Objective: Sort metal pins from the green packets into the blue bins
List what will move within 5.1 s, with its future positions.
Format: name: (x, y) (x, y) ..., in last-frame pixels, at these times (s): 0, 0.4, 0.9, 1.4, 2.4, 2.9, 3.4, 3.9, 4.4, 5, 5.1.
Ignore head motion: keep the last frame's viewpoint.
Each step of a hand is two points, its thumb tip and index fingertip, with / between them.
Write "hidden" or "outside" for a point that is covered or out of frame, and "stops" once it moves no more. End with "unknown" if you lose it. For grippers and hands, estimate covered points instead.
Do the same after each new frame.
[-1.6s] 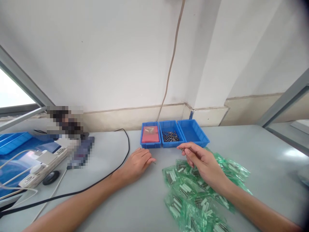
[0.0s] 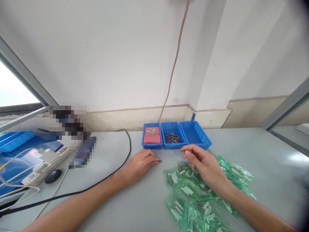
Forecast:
thin metal pins: (183, 151) (183, 152) (185, 150) (186, 148) (186, 147) (187, 147) (186, 146) (182, 144) (184, 145) (183, 148) (180, 150)
left hand: (156, 162)/(160, 160) (156, 161)/(159, 159) (155, 159)/(155, 160) (155, 159)/(149, 166) (156, 161)/(151, 166) (155, 158)/(154, 163) (157, 156)/(150, 165) (158, 156)/(156, 162) (161, 157)/(157, 164) (161, 158)/(153, 168) (161, 158)/(154, 168)

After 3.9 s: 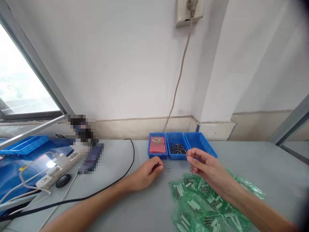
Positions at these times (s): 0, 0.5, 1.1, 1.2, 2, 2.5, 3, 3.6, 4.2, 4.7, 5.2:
thin metal pins: (187, 155) (189, 155) (188, 159) (185, 160) (188, 160) (190, 156) (195, 149) (189, 157) (187, 156) (188, 150) (177, 177)
pair of thin metal pins: (167, 169) (170, 171) (168, 176) (168, 174) (171, 177) (171, 176) (171, 178) (172, 174) (173, 172) (174, 171) (173, 177)
left hand: (164, 166)/(161, 171) (167, 166)/(162, 174) (167, 168)/(159, 178) (167, 168)/(160, 177) (168, 174)/(161, 179) (169, 174)/(165, 179) (170, 174)/(162, 180) (170, 169)/(164, 179) (170, 168)/(164, 177) (170, 169)/(167, 174) (171, 176)/(171, 178)
right hand: (188, 154)/(187, 156) (189, 157)/(189, 159) (189, 159)/(189, 163) (188, 161)/(188, 164) (188, 161)/(188, 165) (191, 157)/(190, 162) (197, 151)/(195, 155) (191, 156)/(188, 162) (188, 159)/(190, 158) (193, 153)/(190, 151) (180, 176)/(178, 178)

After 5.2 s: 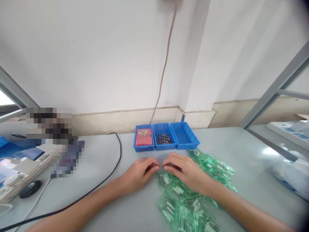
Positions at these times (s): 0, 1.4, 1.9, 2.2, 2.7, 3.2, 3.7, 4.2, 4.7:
thin metal pins: (163, 168) (174, 146) (173, 146) (172, 147) (175, 145) (172, 150) (167, 157) (169, 154) (172, 148)
left hand: (157, 167)/(158, 169) (156, 161)/(149, 169) (156, 165)/(154, 168) (156, 166)/(154, 169) (154, 165)/(151, 170) (155, 162)/(148, 170) (156, 162)/(152, 167) (155, 163)/(154, 165) (155, 160)/(148, 170)
right hand: (166, 167)/(164, 168) (176, 147)/(176, 154) (176, 147)/(177, 155) (173, 151)/(179, 155) (176, 147)/(175, 152) (172, 153)/(175, 154) (170, 156)/(167, 158) (170, 154)/(171, 157) (175, 149)/(173, 155)

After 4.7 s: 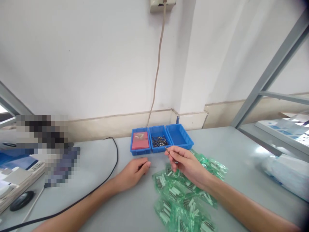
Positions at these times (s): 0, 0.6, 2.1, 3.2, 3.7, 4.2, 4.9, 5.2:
thin metal pins: (167, 150) (167, 146) (163, 156) (163, 156) (163, 156) (165, 156) (166, 152) (166, 151)
pair of thin metal pins: (153, 167) (152, 165) (147, 163) stops
left hand: (151, 163)/(144, 173) (151, 165)/(150, 168) (146, 160)/(144, 159) (146, 163)/(147, 160) (145, 163)/(148, 161) (145, 163)/(148, 161) (146, 166)/(148, 161) (147, 166)/(146, 163)
right hand: (169, 151)/(168, 157) (169, 145)/(169, 145) (167, 156)/(166, 160) (168, 156)/(167, 160) (168, 156)/(168, 159) (169, 156)/(168, 158) (169, 152)/(169, 156) (170, 151)/(170, 155)

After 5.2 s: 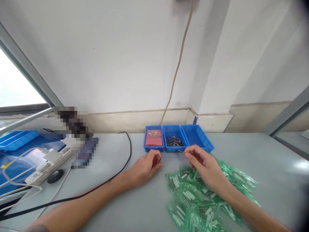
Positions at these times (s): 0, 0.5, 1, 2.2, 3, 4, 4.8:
thin metal pins: (182, 151) (182, 150) (185, 148) (182, 151) (187, 147) stops
left hand: (160, 164)/(159, 161) (160, 165)/(159, 164) (161, 165)/(160, 165) (161, 165)/(162, 164) (160, 163)/(164, 156) (156, 162)/(165, 162) (159, 161)/(163, 161)
right hand: (186, 152)/(186, 157) (186, 152)/(186, 155) (189, 148)/(188, 156) (185, 152)/(190, 158) (190, 146)/(188, 152) (190, 147)/(191, 150) (190, 146)/(188, 149)

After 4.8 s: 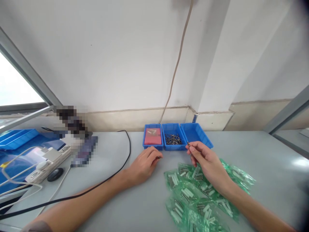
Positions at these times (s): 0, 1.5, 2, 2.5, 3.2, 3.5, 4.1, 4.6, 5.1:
pair of thin metal pins: (160, 157) (159, 158) (159, 160) (159, 160) (160, 160) (162, 163) (164, 164) (165, 164) hidden
left hand: (157, 159)/(162, 159) (157, 159)/(160, 160) (160, 163)/(160, 161) (162, 165)/(158, 163) (161, 163)/(160, 162) (161, 164)/(163, 163) (161, 164)/(165, 163) (163, 166)/(163, 166) (162, 164)/(155, 169)
right hand: (189, 145)/(187, 148) (191, 147)/(189, 148) (187, 150)/(189, 151) (189, 147)/(188, 149) (191, 147)/(190, 151) (187, 149)/(186, 151) (189, 150)/(187, 156) (187, 151)/(186, 149) (189, 146)/(188, 147)

